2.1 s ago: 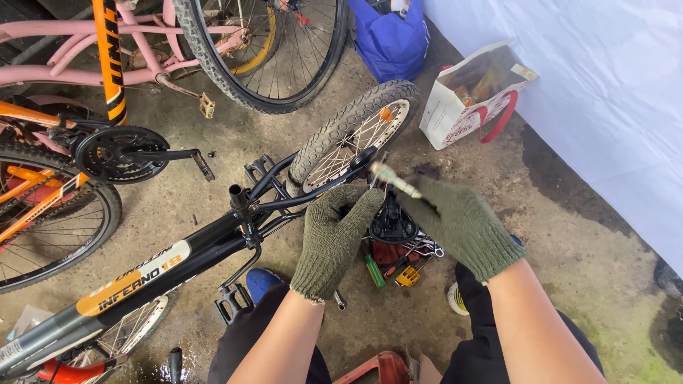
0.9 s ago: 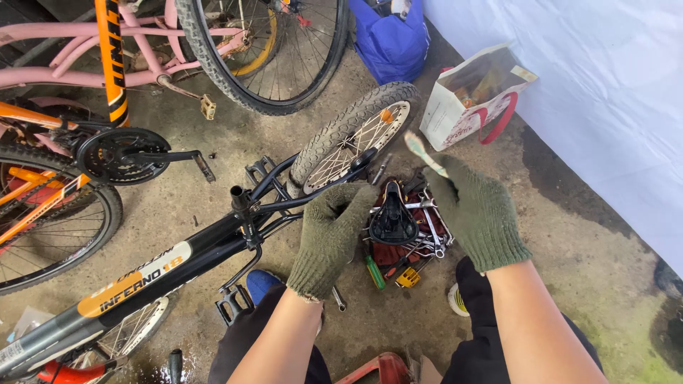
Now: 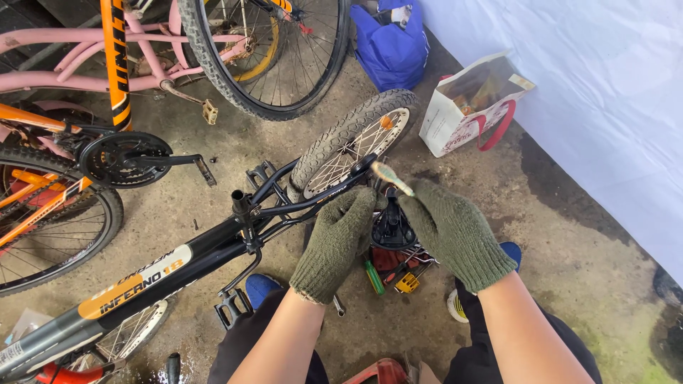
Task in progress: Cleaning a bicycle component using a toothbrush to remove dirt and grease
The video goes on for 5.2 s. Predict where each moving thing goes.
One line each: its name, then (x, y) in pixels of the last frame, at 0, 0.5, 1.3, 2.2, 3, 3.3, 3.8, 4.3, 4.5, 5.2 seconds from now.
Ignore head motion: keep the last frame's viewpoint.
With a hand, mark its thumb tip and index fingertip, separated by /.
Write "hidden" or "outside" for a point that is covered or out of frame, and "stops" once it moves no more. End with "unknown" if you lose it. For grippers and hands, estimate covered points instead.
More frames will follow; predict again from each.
worn white and teal toothbrush: (402, 185) (402, 184) (425, 174) (424, 179) (464, 167) (399, 186) (407, 176) (430, 159) (401, 176) (428, 172)
metal bolt: (377, 185) (376, 186) (401, 189) (387, 207) (392, 195) (371, 186) (375, 179) (371, 179) (373, 179) (402, 208)
left hand: (371, 197)/(379, 206) (370, 197)/(373, 211) (398, 210)/(395, 209) (371, 200)/(372, 195) (393, 210)/(398, 210) (370, 198)/(381, 211) (366, 196)/(379, 214) (364, 195)/(376, 206) (371, 195)/(381, 201) (392, 220)/(394, 217)
right hand: (400, 203)/(409, 183) (404, 204)/(407, 181) (401, 206)/(400, 193) (401, 214)/(399, 205) (436, 189)/(433, 175) (410, 201)/(413, 181) (415, 192)/(419, 174) (433, 175)/(437, 163) (403, 192)/(412, 176) (415, 197)/(414, 194)

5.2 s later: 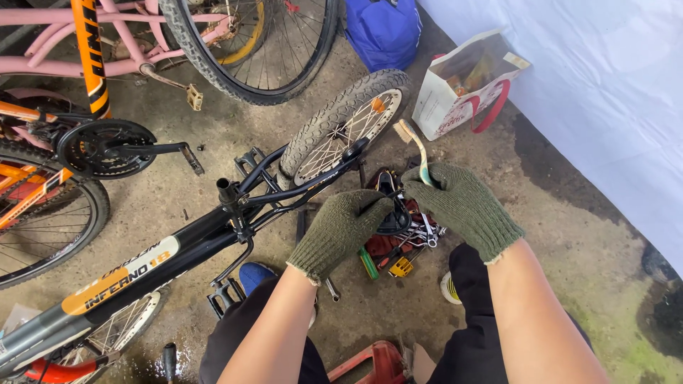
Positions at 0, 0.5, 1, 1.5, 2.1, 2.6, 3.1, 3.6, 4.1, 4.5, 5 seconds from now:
worn white and teal toothbrush: (423, 155) (439, 174) hidden hidden hidden (433, 210) (384, 147) (365, 168) (373, 168) (377, 163) (437, 132)
small dark metal nut: hidden hidden hidden (341, 201) (344, 200) (344, 197) (345, 178) hidden hidden hidden (390, 162)
black square clamp piece: hidden hidden (352, 206) (338, 200) (341, 200) (340, 198) (341, 178) (352, 178) hidden hidden hidden
left hand: (386, 205)/(388, 202) (363, 181)/(384, 196) (335, 167)/(374, 163) (325, 163)/(353, 153) (334, 163)/(359, 157) (321, 159)/(354, 152) (307, 141)/(342, 124) (318, 148)/(362, 134) (347, 152)/(368, 142) (350, 161)/(374, 153) (375, 165)/(376, 158)
right hand: (410, 181)/(408, 179) (413, 193)/(418, 194) (399, 238)/(400, 243) (396, 231)/(399, 236) (396, 230)/(402, 234) (414, 214)/(414, 215) (359, 170)/(368, 154) (356, 204)/(367, 182) (362, 213)/(368, 188) (367, 211)/(370, 177) (393, 171)/(403, 164)

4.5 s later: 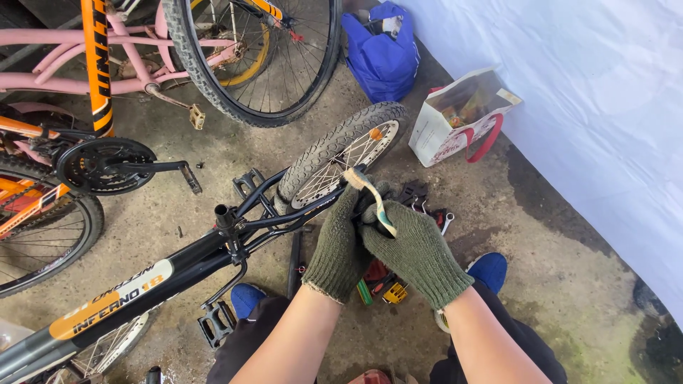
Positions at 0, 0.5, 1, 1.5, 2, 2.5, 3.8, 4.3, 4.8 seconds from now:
worn white and teal toothbrush: (376, 195) (435, 170) (428, 179) (385, 190) (377, 189) (369, 196) stops
small dark metal nut: hidden (388, 196) (389, 204) (353, 179) hidden hidden hidden hidden hidden
left hand: (349, 192)/(372, 184) (374, 200)/(375, 191) (382, 205)/(380, 191) (348, 189)/(345, 171) (351, 189)/(342, 170) (338, 181)/(334, 172) (343, 190)/(340, 169) stops
right hand: (364, 243)/(368, 208) (392, 206)/(401, 198) (386, 210)/(400, 194) (387, 225)/(386, 215) (384, 225)/(382, 215) (377, 231)/(375, 217) (367, 231)/(376, 203) (382, 226)/(379, 210) (383, 228)/(381, 212)

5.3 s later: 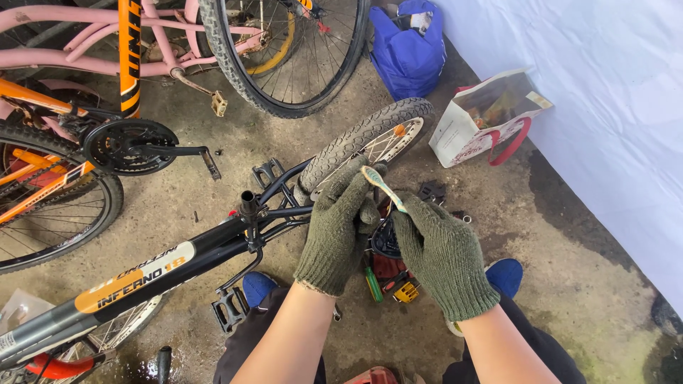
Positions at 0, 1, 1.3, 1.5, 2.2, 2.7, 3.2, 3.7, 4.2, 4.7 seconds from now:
left hand: (362, 174)/(368, 161) (368, 182)/(373, 178) (367, 179)/(374, 171) (374, 181)/(375, 170) (363, 178)/(367, 166) (375, 188)/(379, 176) (355, 175)/(364, 160) (368, 178)/(375, 175) (365, 185)/(371, 181) (360, 174)/(366, 180)
right hand: (402, 222)/(402, 200) (403, 228)/(403, 215) (402, 228)/(399, 217) (400, 228)/(396, 220) (395, 241)/(397, 213) (402, 229)/(399, 209) (392, 233)/(392, 220) (395, 229)/(394, 222) (395, 229)/(395, 219) (382, 234)/(388, 208)

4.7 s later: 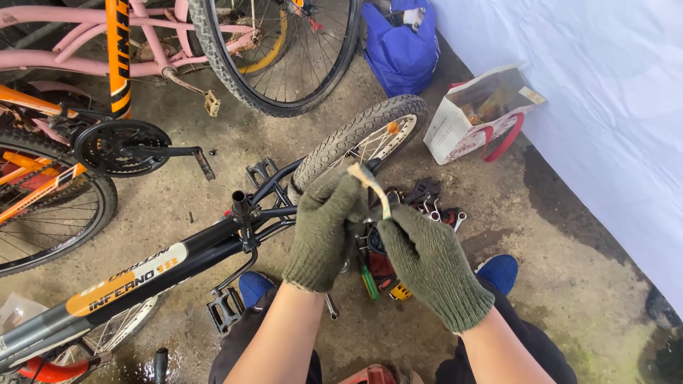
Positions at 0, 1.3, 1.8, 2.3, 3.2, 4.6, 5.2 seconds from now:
worn white and teal toothbrush: (380, 193) (378, 197) (385, 189) (389, 191) (386, 197) (388, 188) (392, 200)
left hand: (355, 174)/(361, 180) (348, 180)/(356, 170) (363, 174)/(373, 201) (364, 195)/(369, 174) (356, 181)/(364, 172) (365, 186)/(375, 168) (339, 181)/(353, 166)
right hand: (378, 234)/(384, 207) (383, 237)/(385, 212) (387, 232)/(388, 225) (392, 231)/(391, 221) (393, 238)/(389, 223) (389, 230)/(396, 198) (392, 235)/(386, 226)

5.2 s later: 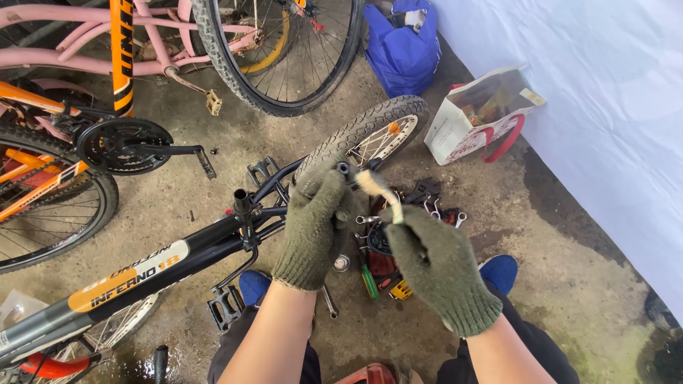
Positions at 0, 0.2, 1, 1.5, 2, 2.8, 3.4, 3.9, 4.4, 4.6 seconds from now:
worn white and teal toothbrush: (391, 198) (432, 197) (443, 169) (428, 175) (393, 192) (391, 194) (386, 194) (389, 193) (396, 192) (391, 195)
small dark metal nut: (344, 169) (378, 186) (407, 200) (403, 207) hidden hidden hidden hidden hidden hidden
left hand: (337, 179)/(351, 165) (368, 192)/(375, 168) (414, 216)/(406, 192) (411, 215)/(408, 191) (367, 189)/(373, 178) (364, 187)/(368, 179) (366, 190)/(365, 176) (379, 194)/(379, 180) (378, 194)/(376, 177) (364, 183)/(360, 169)
right hand: (390, 233)/(385, 225) (406, 220)/(423, 213) (418, 211)/(411, 207) (416, 216)/(412, 219) (391, 243)/(397, 213) (397, 231)/(398, 219) (390, 230)/(391, 210) (392, 230)/(394, 205) (403, 225)/(402, 215) (393, 234)/(394, 211)

